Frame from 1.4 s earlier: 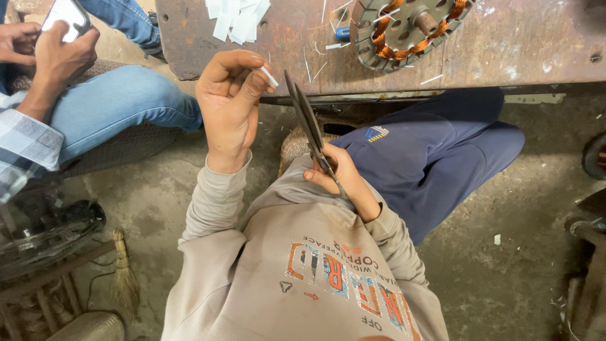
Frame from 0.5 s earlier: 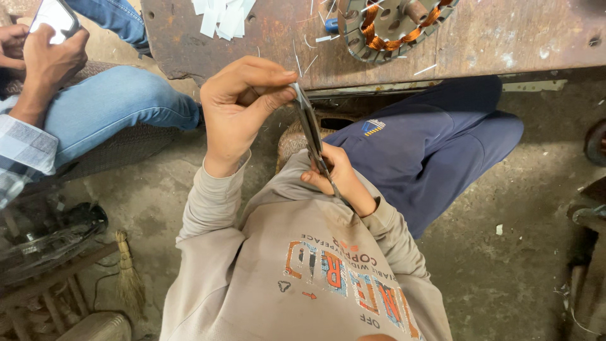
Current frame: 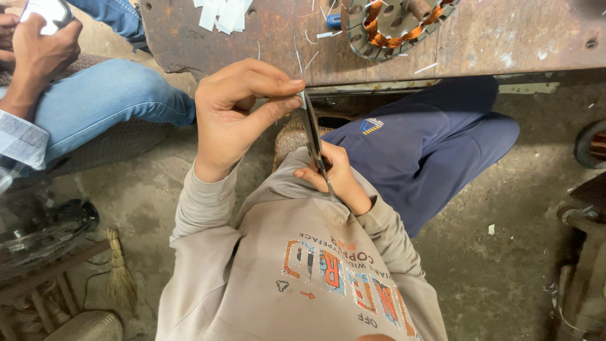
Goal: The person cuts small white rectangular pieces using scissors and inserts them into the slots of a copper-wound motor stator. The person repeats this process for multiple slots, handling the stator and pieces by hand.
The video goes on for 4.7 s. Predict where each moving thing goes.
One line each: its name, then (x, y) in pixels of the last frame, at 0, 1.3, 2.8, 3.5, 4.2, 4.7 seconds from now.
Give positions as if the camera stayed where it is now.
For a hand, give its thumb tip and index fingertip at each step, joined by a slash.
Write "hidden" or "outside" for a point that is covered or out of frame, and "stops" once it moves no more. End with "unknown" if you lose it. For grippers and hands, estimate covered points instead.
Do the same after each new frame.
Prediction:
small white insulation piece: (301, 99) (288, 108) (285, 77) (307, 103) (319, 111) (306, 106)
left hand: (292, 98)/(290, 82) (285, 110)/(279, 87) (282, 77)/(275, 61) (300, 107)/(292, 94) (308, 109)/(303, 99) (296, 101)/(286, 90)
right hand: (292, 172)/(310, 161) (293, 160)/(306, 159) (292, 170)/(309, 164) (297, 161)/(313, 166) (299, 165)/(319, 173) (299, 162)/(317, 166)

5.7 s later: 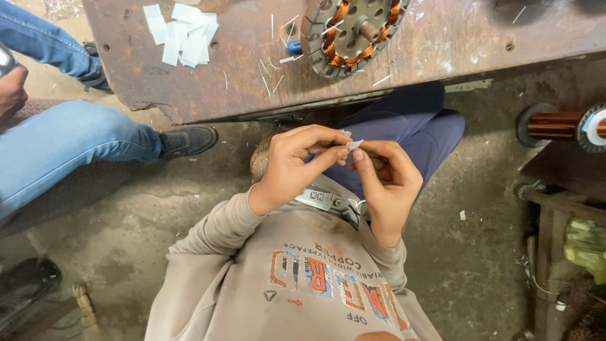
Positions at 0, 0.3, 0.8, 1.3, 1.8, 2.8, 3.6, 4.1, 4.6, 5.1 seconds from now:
copper-wound motor stator: (356, 26) (356, 26) (356, 26) (356, 26) (357, 23) (377, 58) (386, 89) (380, 85) (371, 27) (342, 19)
small white insulation piece: (354, 145) (353, 147) (328, 142) (306, 69) (324, 33) (371, 63) (384, 93) (379, 89) outside hidden
left hand: (342, 152)/(347, 139) (341, 150)/(346, 140) (323, 147)/(312, 144) (286, 83)/(279, 64) (329, 57)/(322, 7) (369, 75)/(363, 31) (372, 108)/(373, 77) (369, 111)/(367, 78) (362, 17)/outside (326, 22)/outside
right hand: (358, 152)/(360, 145) (359, 151)/(363, 145) (332, 143)/(334, 136) (310, 81)/(317, 69) (333, 27)/(341, 19) (377, 62)/(410, 22) (384, 116)/(423, 91) (381, 106)/(418, 88) (387, 4)/outside (371, 135)/(381, 123)

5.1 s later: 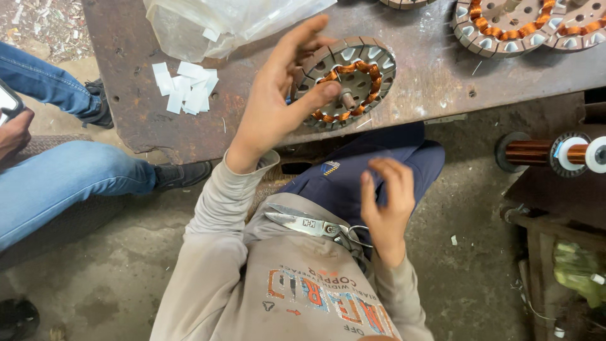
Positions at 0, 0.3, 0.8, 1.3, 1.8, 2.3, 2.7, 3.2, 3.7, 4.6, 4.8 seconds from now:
large metal scissors: (326, 228) (326, 236) (329, 236) (267, 169) (270, 169) (271, 172) (275, 173) (278, 180) (278, 182) stops
copper-wound motor stator: (344, 83) (353, 95) stops
small white insulation piece: hidden hidden (193, 105) (206, 133) (251, 149) (252, 147) (240, 145) (242, 137) (251, 138) (238, 130) (242, 126)
left hand: (332, 88)/(317, 27) (213, 79)/(190, 61) (190, 109)/(182, 104) (216, 139)/(205, 125) (248, 156)/(244, 143) (248, 153)/(243, 143) (244, 151)/(232, 139) (253, 143)/(241, 126) (249, 141)/(241, 130) (233, 130)/(223, 122) (241, 133)/(232, 121)
right hand: (367, 176)/(375, 166) (343, 263)/(349, 246) (349, 260)/(351, 248) (270, 221)/(283, 195) (255, 208)/(276, 189) (264, 191)/(283, 196) (260, 201)/(276, 192) (259, 206)/(269, 192) (261, 208)/(270, 194) (261, 212)/(267, 197) (260, 212)/(267, 200)

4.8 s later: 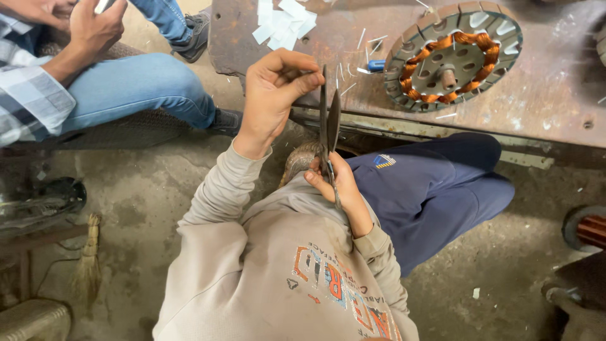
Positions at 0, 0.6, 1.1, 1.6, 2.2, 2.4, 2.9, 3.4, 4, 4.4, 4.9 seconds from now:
small white insulation piece: (319, 74) (325, 79) (328, 90) (321, 82) (317, 81) (315, 76) (308, 70) (323, 76) (329, 92) (336, 96) (342, 105)
left hand: (316, 80)/(311, 66) (321, 81)/(318, 64) (322, 92)/(320, 77) (322, 87)/(322, 73) (322, 87)/(313, 70) (321, 84)/(315, 65) (315, 74)/(304, 63) (318, 75)/(316, 60) (326, 90)/(323, 70) (332, 95)/(328, 77) (336, 103)/(336, 92)
right hand: (302, 173)/(312, 164) (307, 187)/(316, 174) (307, 178)/(322, 180) (314, 181)/(316, 170) (309, 187)/(312, 150) (309, 185)/(312, 156) (307, 182)/(312, 163) (312, 186)/(314, 170) (312, 179)/(324, 182) (314, 187)/(319, 176) (314, 190)/(321, 180)

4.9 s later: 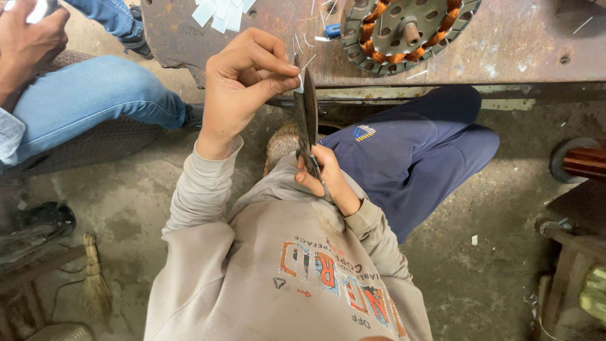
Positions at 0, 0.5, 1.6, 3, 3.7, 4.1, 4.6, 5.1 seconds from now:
large metal scissors: (308, 140) (309, 142) (349, 200) stops
small white insulation piece: (299, 83) (304, 92) (310, 88) (392, 145) (402, 144) (400, 153) (386, 163) (382, 157)
left hand: (293, 82)/(289, 70) (296, 91)/(290, 86) (302, 91)/(299, 78) (384, 146)/(387, 139) (389, 150)/(396, 138) (389, 151)/(395, 142) (383, 165)/(378, 161) (381, 160)/(373, 155)
right hand: (292, 177)/(299, 165) (292, 175)/(300, 162) (365, 231)/(372, 210) (394, 150)/(400, 145) (401, 152)/(408, 146) (401, 163)/(407, 160) (394, 163)/(400, 158) (390, 162)/(395, 158)

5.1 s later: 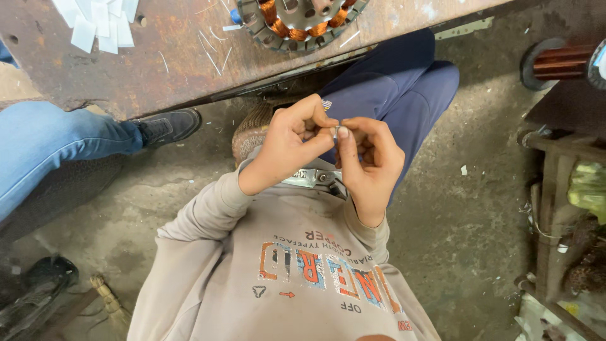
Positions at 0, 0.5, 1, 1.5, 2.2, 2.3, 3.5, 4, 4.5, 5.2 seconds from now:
copper-wound motor stator: (303, 5) (303, 5) (303, 5) outside outside outside (280, 51) (303, 22) (317, 16) outside
small white insulation piece: (335, 132) (314, 132) outside outside outside outside hidden hidden hidden outside
left hand: (335, 136)/(325, 132) (308, 132)/(296, 126) outside outside (229, 3)/outside (223, 5)/outside (262, 60)/(236, 17) (268, 51)/outside (302, 31)/outside (360, 18)/outside
right hand: (344, 135)/(348, 130) (314, 139)/(315, 121) outside outside outside outside (266, 42)/outside (293, 24)/outside (311, 16)/outside outside

